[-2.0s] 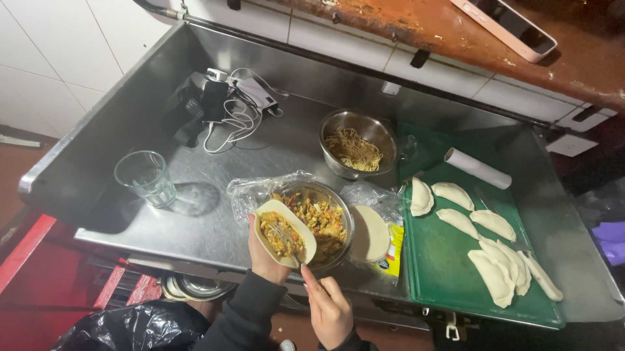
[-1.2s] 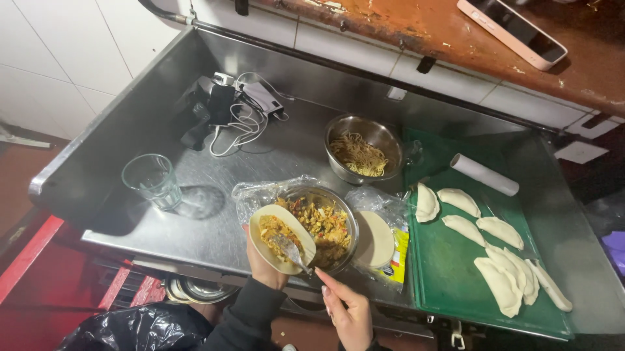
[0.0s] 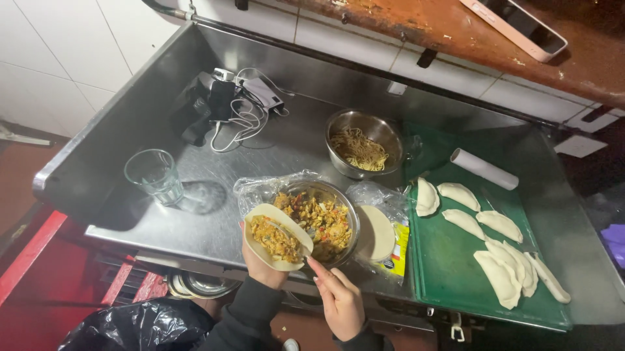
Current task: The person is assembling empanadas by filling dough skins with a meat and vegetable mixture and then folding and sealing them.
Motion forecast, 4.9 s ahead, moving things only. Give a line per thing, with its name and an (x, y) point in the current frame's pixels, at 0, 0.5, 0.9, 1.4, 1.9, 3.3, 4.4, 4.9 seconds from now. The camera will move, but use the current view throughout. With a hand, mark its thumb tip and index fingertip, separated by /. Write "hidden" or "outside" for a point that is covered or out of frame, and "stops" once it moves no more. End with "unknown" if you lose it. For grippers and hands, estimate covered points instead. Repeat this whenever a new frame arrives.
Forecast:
empanada dough with filling: (277, 238) (272, 237) (270, 238) (256, 242) (243, 232) (235, 245) (258, 241) (243, 245)
metal fork with black handle: (301, 253) (296, 256) (308, 248) (335, 245) (336, 240) (322, 228) (289, 259) (336, 239)
left hand: (244, 226)/(269, 214) (240, 224)/(266, 213) (248, 225)/(266, 213) (219, 228)/(252, 226) (205, 227)/(232, 213) (204, 235)/(224, 222) (225, 229)/(249, 215) (210, 234)/(231, 224)
right hand: (319, 280)/(313, 259) (327, 279)/(315, 265) (335, 281)/(329, 261) (349, 270)/(344, 253) (345, 248)/(347, 242) (334, 231)/(333, 227) (321, 295)/(308, 273) (354, 254)/(353, 244)

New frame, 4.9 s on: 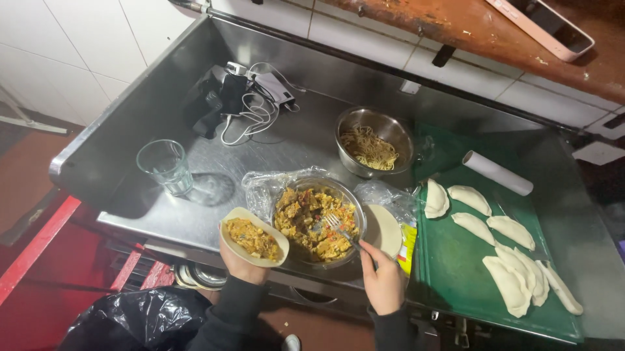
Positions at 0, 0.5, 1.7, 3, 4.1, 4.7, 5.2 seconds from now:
empanada dough with filling: (254, 238) (244, 240) (247, 240) (261, 236) (258, 238) (259, 248) (261, 250)
metal fork with black handle: (347, 236) (333, 220) (324, 227) (321, 256) (309, 257) (319, 241) (319, 241)
left hand: (223, 226)/(242, 216) (213, 230)/(234, 219) (216, 228)/(235, 219) (225, 220)/(251, 217) (223, 226)/(251, 214) (229, 226)/(258, 229) (230, 228)/(260, 231)
right hand: (364, 251)/(363, 241) (342, 228)/(343, 220) (340, 236)/(335, 228) (340, 289)/(338, 273) (340, 275)/(328, 265) (296, 270)/(297, 252) (299, 266)/(299, 257)

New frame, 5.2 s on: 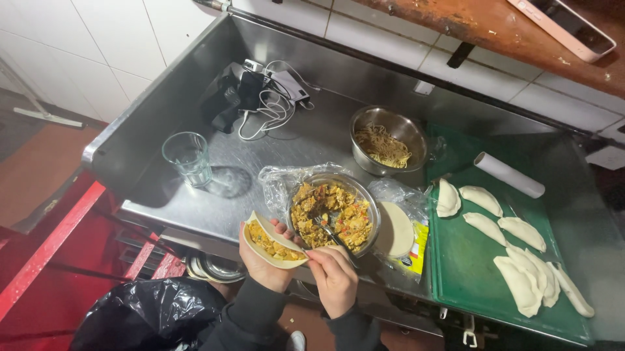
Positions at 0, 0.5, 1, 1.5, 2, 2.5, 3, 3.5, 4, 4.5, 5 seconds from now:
empanada dough with filling: (273, 244) (275, 243) (277, 244) (280, 245) (289, 252) (304, 251) (321, 258) (322, 261) (327, 266) (336, 263) (350, 260)
left hand: (244, 222)/(273, 225) (240, 223)/(276, 219) (232, 220)/(269, 224) (239, 222)/(276, 230) (244, 240)/(295, 240) (274, 241)/(311, 231) (318, 262)/(318, 240) (318, 246)/(317, 246) (321, 260)/(321, 249) (335, 261)/(337, 237) (335, 240)/(336, 237)
right hand: (311, 260)/(312, 252) (313, 264)/(316, 257) (316, 262)/(319, 256) (306, 264)/(315, 246) (313, 264)/(316, 256) (314, 257)/(321, 256) (336, 260)/(337, 256) (329, 264)/(335, 258) (334, 264)/(337, 258) (342, 260)/(347, 251) (334, 282)/(342, 242)

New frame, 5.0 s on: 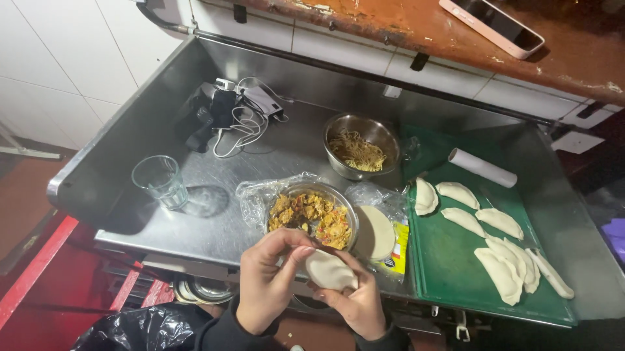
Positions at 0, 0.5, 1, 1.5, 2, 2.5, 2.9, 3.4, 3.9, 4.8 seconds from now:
empanada dough with filling: (328, 269) (321, 291) (314, 317) (360, 319) (386, 324) (392, 296) (380, 304) (381, 308) (381, 307) (368, 312)
left hand: (310, 252)/(310, 248) (296, 275)/(296, 268) (292, 307)/(290, 294) (352, 307)/(352, 295) (383, 316)/(392, 311) (362, 302)/(359, 258) (349, 295)/(350, 285) (353, 297)/(351, 281) (340, 286)/(336, 285) (339, 289)/(337, 289)
right hand: (316, 293)/(321, 252) (314, 312)/(324, 266) (303, 334)/(316, 284) (343, 336)/(350, 297) (360, 331)/(367, 296) (400, 327)/(390, 286) (382, 331)/(372, 292) (378, 334)/(373, 292) (379, 331)/(371, 290) (360, 330)/(363, 289)

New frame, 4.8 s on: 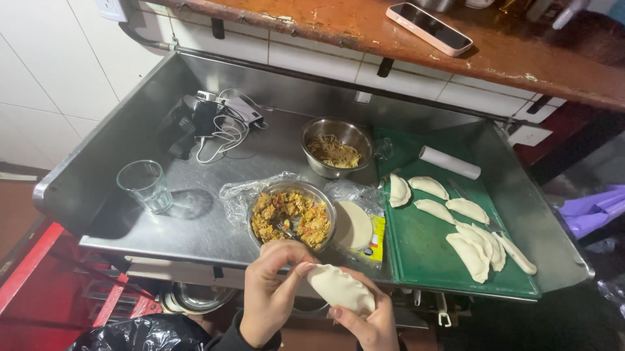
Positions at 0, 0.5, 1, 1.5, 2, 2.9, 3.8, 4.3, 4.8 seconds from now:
empanada dough with filling: (341, 289) (340, 294) (337, 300) (337, 298) (341, 294) (340, 262) (340, 264) (336, 268) (330, 273)
left hand: (311, 266)/(309, 265) (315, 272)/(316, 271) (320, 279)/(319, 276) (322, 282)/(330, 275) (332, 286)/(341, 275) (315, 253)/(313, 248) (319, 258)/(326, 251) (321, 263)/(325, 252) (324, 265)/(326, 259)
right hand: (335, 310)/(338, 273) (331, 314)/(335, 274) (326, 318)/(331, 278) (324, 314)/(326, 280) (322, 305)/(325, 272) (333, 270)/(336, 247) (321, 280)/(330, 259) (316, 285)/(325, 264) (312, 290)/(325, 267)

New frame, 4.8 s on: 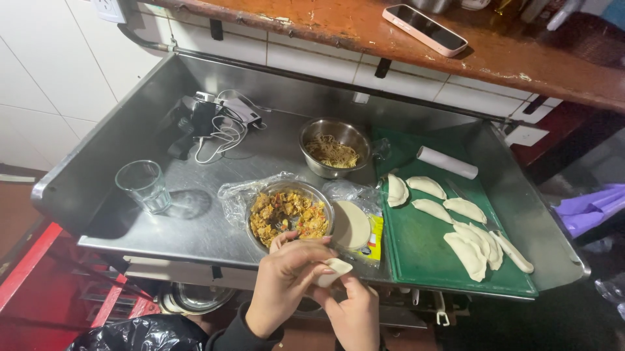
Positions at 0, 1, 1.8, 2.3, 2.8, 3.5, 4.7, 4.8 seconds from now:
empanada dough with filling: (332, 272) (325, 292) (329, 294) (330, 293) (333, 287) (347, 270) (318, 240) (320, 240)
left hand: (326, 263)/(328, 257) (323, 279)/(326, 275) (326, 282)/(327, 280) (325, 276)/(329, 275) (330, 270)/(329, 265) (324, 279)/(323, 246) (313, 244)/(321, 236) (314, 248)/(319, 237)
right hand: (313, 289)/(327, 265) (321, 308)/(335, 284) (322, 308)/(342, 290) (317, 308)/(331, 279) (320, 304)/(337, 279) (344, 278)/(349, 261) (374, 272)/(357, 257) (369, 275)/(347, 269)

